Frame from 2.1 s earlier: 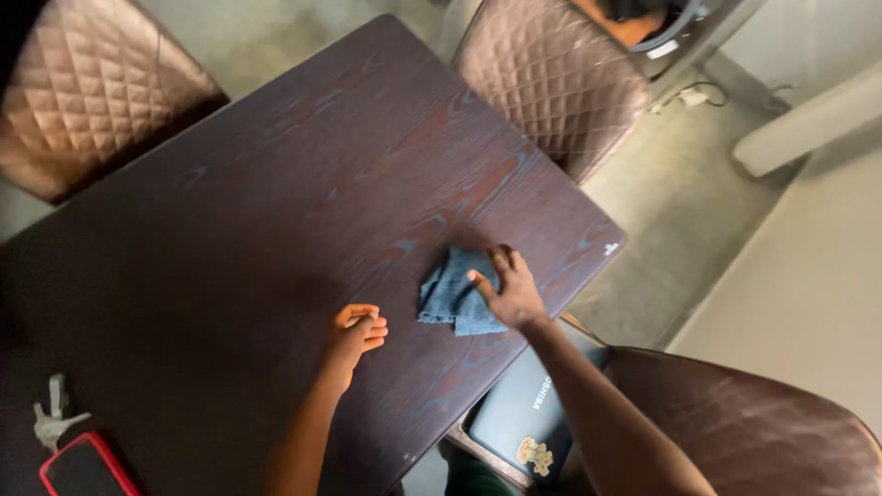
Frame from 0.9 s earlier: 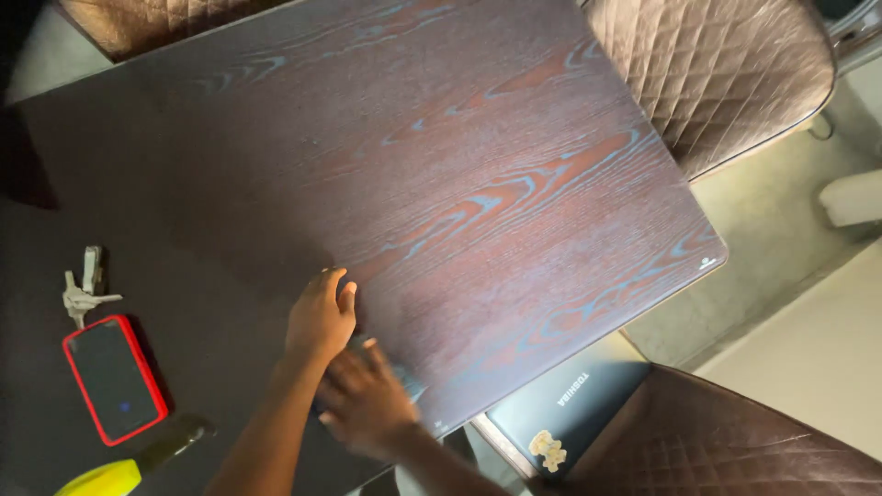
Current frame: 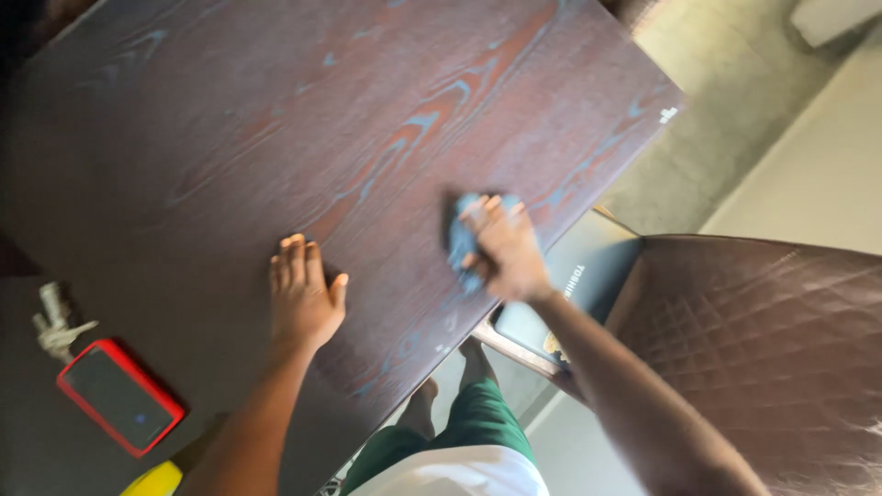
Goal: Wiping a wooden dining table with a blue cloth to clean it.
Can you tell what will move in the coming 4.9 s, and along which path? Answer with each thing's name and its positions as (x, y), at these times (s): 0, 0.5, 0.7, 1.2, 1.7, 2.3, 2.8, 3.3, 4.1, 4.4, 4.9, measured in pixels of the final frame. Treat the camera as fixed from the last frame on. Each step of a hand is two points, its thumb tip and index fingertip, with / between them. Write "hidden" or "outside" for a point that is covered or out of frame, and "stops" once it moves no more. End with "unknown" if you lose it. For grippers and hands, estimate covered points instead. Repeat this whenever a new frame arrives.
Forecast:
blue cleaning cloth: (480, 240) (451, 273) (565, 177) (496, 134) (507, 61) (593, 139) (653, 114) (434, 245) (340, 330) (319, 401) (292, 370)
left hand: (343, 277)/(311, 245) (443, 203)/(420, 170) (467, 167)/(442, 132) (486, 142)/(460, 105) (521, 120)/(492, 86) (553, 157)/(532, 123) (477, 215)/(456, 187) (339, 325)/(313, 305) (275, 378)/(224, 362) (263, 372)/(211, 360) (245, 363)/(195, 349)
right hand: (476, 265)/(466, 217) (416, 301)/(417, 250) (540, 204)/(557, 154) (477, 147)/(486, 111) (487, 86)/(498, 35) (576, 150)/(605, 104) (622, 119)/(668, 97) (407, 264)/(436, 213) (327, 360)/(330, 308) (332, 436)/(306, 390) (280, 412)/(257, 372)

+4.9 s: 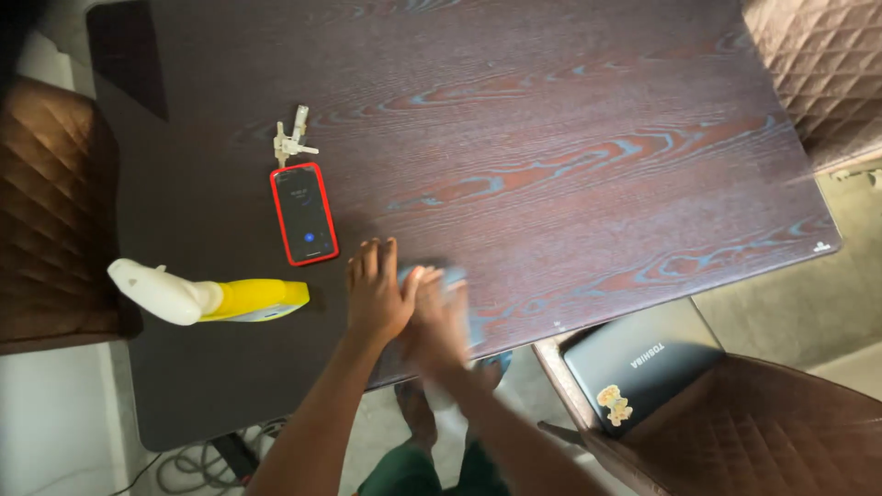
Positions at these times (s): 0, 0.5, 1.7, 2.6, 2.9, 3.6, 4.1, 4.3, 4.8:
blue cleaning cloth: (441, 303) (507, 168) (380, 106) outside (330, 7) outside outside outside outside
left hand: (420, 274)/(389, 242) (402, 226)/(371, 203) (345, 71)/(327, 82) (226, 32)/(186, 11) (218, 41)/(178, 31) (218, 53)/(175, 34) (226, 56)/(185, 36) (234, 52)/(189, 33) outside
right hand: (410, 333)/(416, 289) (485, 185)/(504, 143) (398, 126)/(379, 84) outside (310, 26)/outside outside outside outside (248, 34)/outside

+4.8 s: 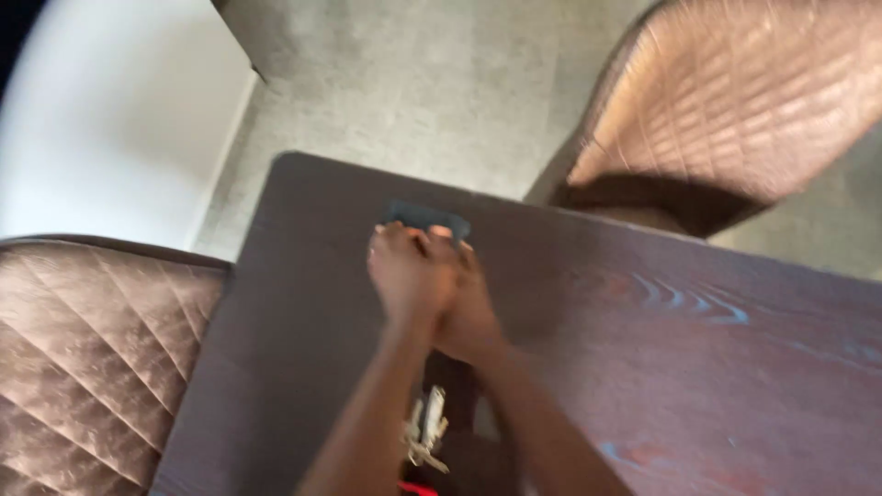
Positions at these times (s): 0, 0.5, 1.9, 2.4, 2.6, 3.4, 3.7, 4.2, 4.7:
blue cleaning cloth: (425, 229) (271, 223) (397, 193) (354, 261) (441, 310) (472, 233) (606, 260) (694, 339) (841, 408)
left hand: (442, 236)/(417, 225) (319, 212)/(279, 179) (432, 207)/(415, 164) (417, 270)/(369, 226) (509, 344)/(484, 281) (518, 240)/(479, 196) (653, 284)/(630, 232) (634, 324)/(643, 313) (716, 403)/(711, 393)
right hand: (413, 296)/(426, 240) (477, 205)/(507, 176) (514, 214)/(526, 206) (444, 256)/(461, 258) (446, 277)/(471, 270) (639, 318)/(652, 298) (685, 313)/(696, 292) (635, 343)/(664, 303) (833, 428)/(860, 403)

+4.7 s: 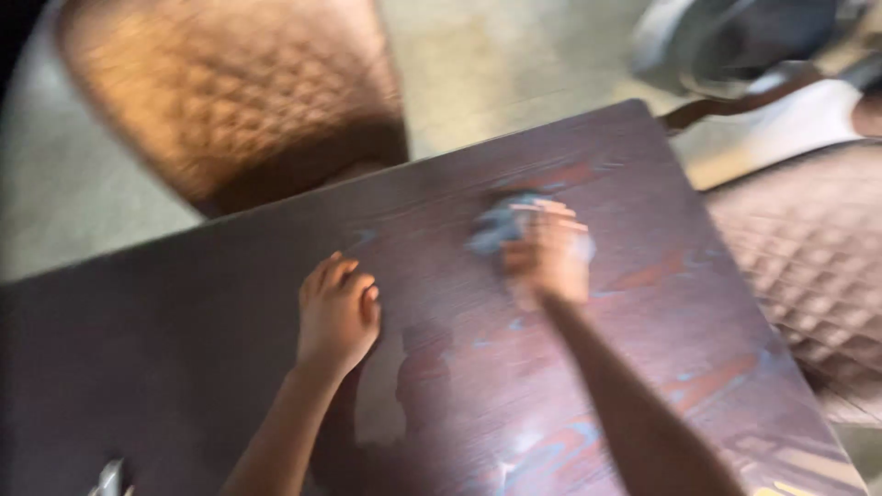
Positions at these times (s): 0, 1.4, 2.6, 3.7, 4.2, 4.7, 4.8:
blue cleaning cloth: (526, 234) outside outside outside outside outside outside
left hand: (373, 290)/(370, 283) outside outside outside unknown
right hand: (528, 254)/(536, 223) outside outside outside outside outside outside

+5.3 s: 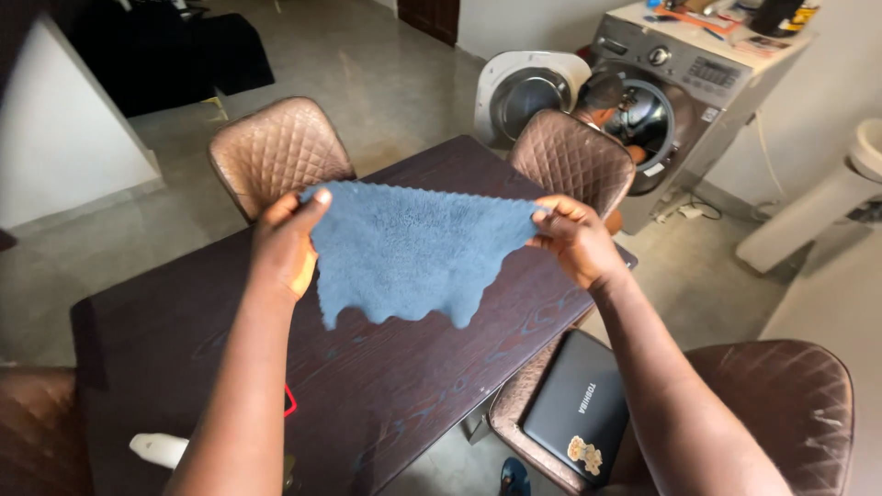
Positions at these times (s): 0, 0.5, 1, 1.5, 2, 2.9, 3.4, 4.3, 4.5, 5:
blue cleaning cloth: (411, 251) (463, 296) (439, 317) (458, 309) (513, 231) (476, 270) (481, 269) (520, 240) (529, 233) (536, 243)
left hand: (328, 203)/(332, 200) (446, 242)/(443, 261) (445, 270)/(446, 257) (449, 258)/(458, 254) (486, 204)/(484, 196) (457, 272)/(455, 253) (438, 247)/(439, 229) (479, 216)/(494, 195) (476, 221)/(496, 197) (497, 234)/(510, 215)
right hand: (541, 218)/(534, 213) (486, 248)/(487, 246) (471, 284)/(449, 263) (487, 286)/(487, 267) (545, 213)/(550, 208) (505, 249)/(491, 240) (515, 228)/(514, 221) (564, 194)/(546, 196) (568, 208)/(555, 200) (558, 205)/(546, 203)

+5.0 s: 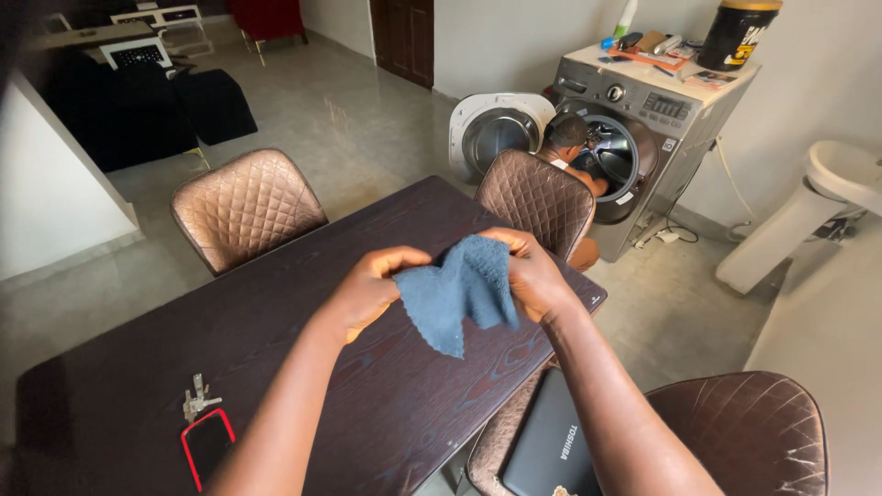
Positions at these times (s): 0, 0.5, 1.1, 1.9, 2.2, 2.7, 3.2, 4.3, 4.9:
blue cleaning cloth: (458, 292) (443, 295) (442, 272) (456, 276) (447, 285) (415, 336) (402, 368) (421, 349) (431, 325)
left hand: (419, 286)/(432, 265) (413, 279)/(436, 248) (414, 240)/(440, 241) (412, 245)/(441, 248) (401, 255)/(429, 255) (368, 307)/(402, 303) (364, 335)/(402, 332) (383, 318)/(410, 323) (398, 292)/(425, 299)
right hand: (474, 254)/(464, 251) (482, 263)/(473, 260) (508, 255)/(486, 245) (513, 226)/(504, 235) (500, 238)/(494, 247) (469, 288)/(441, 288) (455, 328)/(431, 328) (451, 336)/(440, 319) (459, 308)/(447, 297)

